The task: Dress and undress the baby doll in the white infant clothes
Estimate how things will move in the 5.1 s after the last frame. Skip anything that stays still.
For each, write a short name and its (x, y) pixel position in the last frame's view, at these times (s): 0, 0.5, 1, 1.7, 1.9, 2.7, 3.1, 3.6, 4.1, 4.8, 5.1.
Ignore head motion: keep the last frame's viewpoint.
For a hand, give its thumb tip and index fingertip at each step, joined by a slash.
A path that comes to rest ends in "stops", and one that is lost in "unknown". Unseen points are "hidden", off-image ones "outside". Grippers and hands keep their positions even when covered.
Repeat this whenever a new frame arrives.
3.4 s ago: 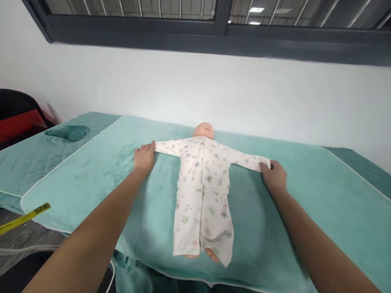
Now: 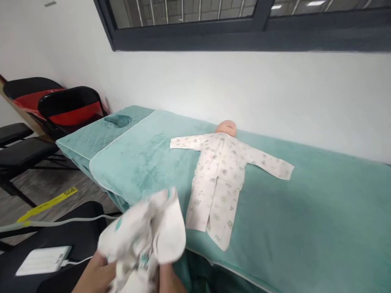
white baby shirt with teal print: (165, 219) (305, 167) (303, 196) (304, 193) stops

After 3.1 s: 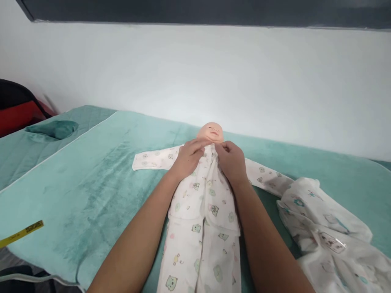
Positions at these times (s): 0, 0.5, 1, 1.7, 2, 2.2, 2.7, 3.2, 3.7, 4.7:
white baby shirt with small bear print: (205, 183) (205, 185) (206, 188) (208, 189) (206, 189) (207, 190) (213, 179) (212, 176) (235, 185) (170, 179)
left hand: (202, 150)/(214, 145) (205, 165)/(212, 164) (211, 189)/(213, 189) (212, 192)/(212, 191) (211, 197)/(215, 191) (209, 196)/(210, 194) (173, 178)/(170, 179) (211, 177)/(206, 172) (156, 160)/(156, 163) (167, 152)/(170, 148)
right hand: (217, 146)/(220, 155) (207, 168)/(217, 177) (217, 182)/(227, 195) (221, 194)/(222, 202) (218, 193)/(216, 199) (225, 188)/(224, 196) (267, 197)/(263, 200) (282, 203)/(285, 198) (292, 206)/(292, 199) (174, 159)/(177, 155)

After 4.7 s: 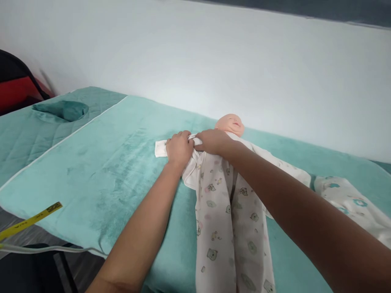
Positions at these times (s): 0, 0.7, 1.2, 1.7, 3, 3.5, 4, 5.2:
baby doll: (227, 175) (244, 177) (228, 175) (232, 174) (218, 169) (220, 169) (222, 161) (222, 161)
white baby shirt with small bear print: (194, 167) (199, 168) (196, 166) (272, 182) (282, 185) (285, 201) stops
white baby pants with small bear print: (232, 228) (232, 228) (232, 228) (232, 228) (232, 228) (227, 231) (228, 236) (225, 255)
left hand: (189, 140)/(191, 137) (186, 144)/(192, 132) (179, 144)/(182, 135) (198, 148)/(209, 133) (253, 151)/(253, 146) (221, 158)/(209, 145) (216, 161)/(206, 169) (206, 215)/(201, 219)
right hand: (196, 148)/(197, 144) (218, 139)/(218, 135) (246, 144)/(239, 140) (278, 165)/(276, 157) (295, 165)/(294, 157) (241, 158)/(240, 153) unknown

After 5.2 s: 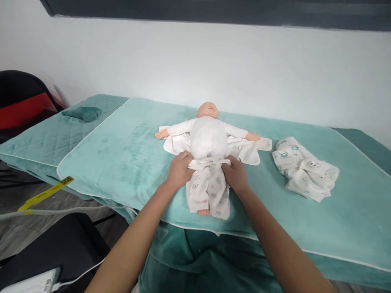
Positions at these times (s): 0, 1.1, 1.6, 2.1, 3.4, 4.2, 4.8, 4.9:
baby doll: (208, 138) (208, 138) (208, 138) (208, 138) (210, 139) (201, 121) (158, 119) (158, 118)
white baby pants with small bear print: (208, 187) (210, 199) (213, 195) (222, 246) (169, 183) stops
left hand: (195, 166)/(192, 168) (199, 221)/(205, 186) (206, 203)/(207, 180) (212, 269)/(226, 237) (209, 158)/(204, 144) (194, 115)/(195, 121) (147, 115)/(148, 118) (144, 119)/(144, 117)
right hand: (225, 164)/(227, 167) (220, 228)/(225, 187) (222, 205)/(225, 195) (236, 233)/(238, 232) (205, 127)/(210, 121) unknown

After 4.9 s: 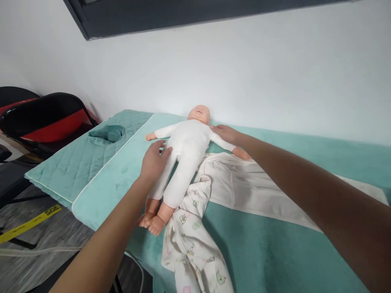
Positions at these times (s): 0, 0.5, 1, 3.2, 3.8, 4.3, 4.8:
white baby shirt with small bear print: (247, 187) (260, 190) (354, 287) hidden hidden hidden hidden
white baby pants with small bear print: (194, 244) (216, 276) (264, 267) hidden hidden hidden hidden
left hand: (170, 151)/(169, 145) (203, 253)/(217, 250) (324, 277)/(332, 245) outside outside/(389, 276) outside (356, 246)/(347, 232)
right hand: (212, 126)/(215, 132) (271, 188)/(270, 187) outside outside outside unknown

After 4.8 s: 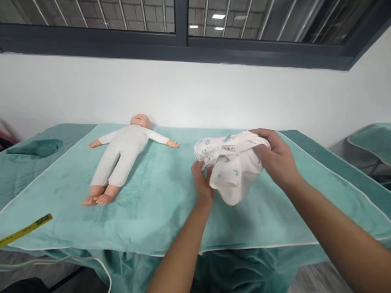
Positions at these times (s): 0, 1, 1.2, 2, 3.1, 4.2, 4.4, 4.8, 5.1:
white baby shirt with teal print: (232, 163) (207, 152) (173, 180) (167, 211) (203, 195) (193, 178) (193, 176) (193, 169) (192, 170)
white baby pants with teal print: hidden (241, 183) (264, 182) (286, 190) stops
left hand: (208, 168)/(208, 165) (167, 112)/(169, 125) (129, 137)/(133, 145) (134, 222)/(134, 220) (131, 179)/(138, 165) (181, 168)/(179, 159) (180, 168)/(180, 154) (181, 159)/(178, 149) (184, 159)/(180, 149)
right hand: (256, 147)/(250, 135) (231, 189)/(220, 178) (258, 179)/(252, 181) unknown

